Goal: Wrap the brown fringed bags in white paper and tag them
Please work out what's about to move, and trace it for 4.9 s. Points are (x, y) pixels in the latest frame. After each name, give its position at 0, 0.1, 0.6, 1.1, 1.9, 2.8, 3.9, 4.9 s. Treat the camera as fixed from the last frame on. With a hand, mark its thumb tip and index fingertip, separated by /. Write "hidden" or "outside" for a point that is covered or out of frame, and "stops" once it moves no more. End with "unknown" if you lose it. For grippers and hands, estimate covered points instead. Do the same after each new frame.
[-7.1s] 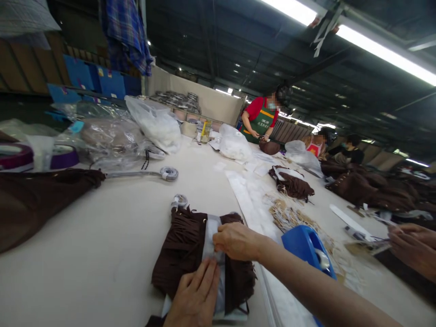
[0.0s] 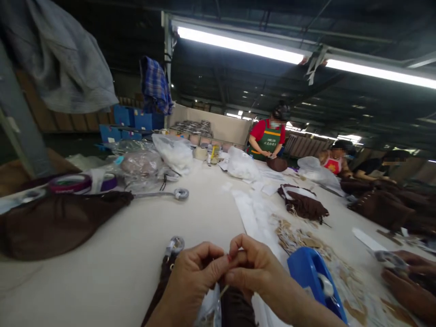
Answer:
brown fringed bag with white paper band: (204, 304) (204, 304) (204, 304) (204, 304) (165, 247) (158, 241) (154, 245) (152, 247)
paper hang tag with string: (208, 314) outside outside (186, 306) hidden hidden hidden hidden
left hand: (235, 256)/(230, 262) (217, 258)/(212, 270) (184, 273)/(183, 288) (175, 264)/(176, 283) (175, 238)/(172, 242) (170, 234)/(168, 237) stops
right hand: (225, 276)/(232, 259) (208, 285)/(217, 266) (183, 291)/(191, 297) unknown

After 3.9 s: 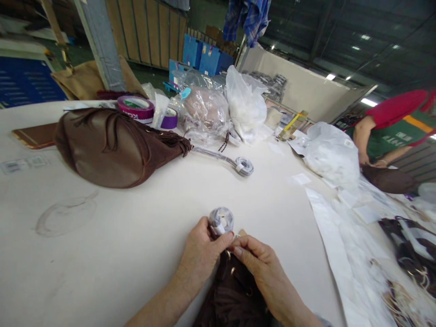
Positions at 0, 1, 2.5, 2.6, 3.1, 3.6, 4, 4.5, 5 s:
brown fringed bag with white paper band: (232, 298) (230, 298) (230, 317) (229, 318) (230, 319) (229, 316) (228, 313) (229, 309) (231, 309)
left hand: (230, 231)/(221, 231) (231, 233)/(222, 229) (217, 250)/(214, 264) (212, 246)/(210, 259) (225, 255)/(222, 266) (208, 236)/(206, 249) (207, 236)/(205, 251) (210, 232)/(206, 236) (219, 241)/(217, 248)
right hand: (233, 246)/(233, 256) (231, 246)/(232, 247) (229, 251)/(223, 249) (226, 253)/(223, 249) (232, 249)/(222, 249) (230, 254)/(221, 245) (221, 248)/(214, 251) (220, 244)/(213, 249) (224, 245)/(217, 253)

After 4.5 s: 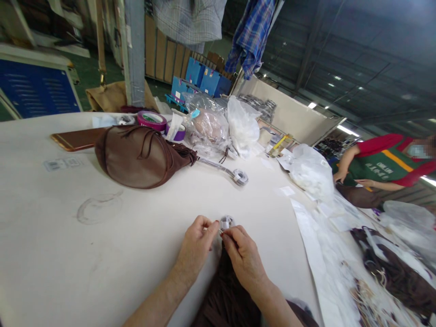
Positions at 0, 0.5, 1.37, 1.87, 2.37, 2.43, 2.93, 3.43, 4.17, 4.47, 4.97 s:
brown fringed bag with white paper band: (228, 298) (229, 299) (240, 311) (240, 311) (240, 311) (240, 311) (240, 311) (240, 311) (240, 311) (233, 318) (228, 311)
paper hang tag with string: hidden hidden (242, 243) (259, 243) (249, 311) (246, 313) (225, 311) (224, 291) (221, 276) (206, 264) (148, 259)
left hand: (218, 225)/(214, 230) (226, 231)/(223, 239) (216, 233)/(212, 234) (227, 238)/(225, 240) (238, 255)/(233, 257) (236, 253)/(232, 256) (212, 294)/(211, 287) outside/(221, 289) (225, 305)/(217, 272) (195, 262)/(194, 250) (126, 268)/(128, 250)
right hand: (225, 236)/(219, 240) (229, 236)/(223, 243) (249, 257)/(234, 236) (256, 247)/(260, 255) (235, 270)/(225, 279) (235, 271)/(227, 278) (216, 274)/(218, 277) (210, 267)/(218, 274) (218, 261)/(218, 275) (216, 267)/(209, 278) (245, 266)/(236, 249)

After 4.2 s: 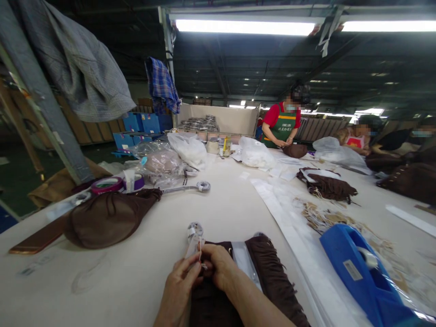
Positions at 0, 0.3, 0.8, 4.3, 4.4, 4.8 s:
brown fringed bag with white paper band: (242, 284) (241, 286) (238, 286) outside (249, 325) outside
paper hang tag with string: (193, 247) (181, 248) (147, 277) (169, 275) stops
left hand: (202, 262)/(201, 254) (178, 254)/(180, 251) (134, 292)/(131, 284) unknown
right hand: (198, 247)/(200, 253) (197, 251)/(195, 259) (217, 239)/(209, 233) (227, 269)/(220, 277) (227, 269)/(221, 278) (225, 268)/(218, 274)

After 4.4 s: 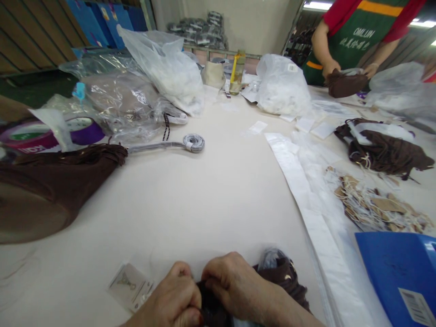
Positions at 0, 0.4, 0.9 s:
brown fringed bag with white paper band: (238, 304) (238, 306) outside
left hand: (202, 309)/(193, 322) (202, 295)/(191, 310) (198, 271)/(198, 281)

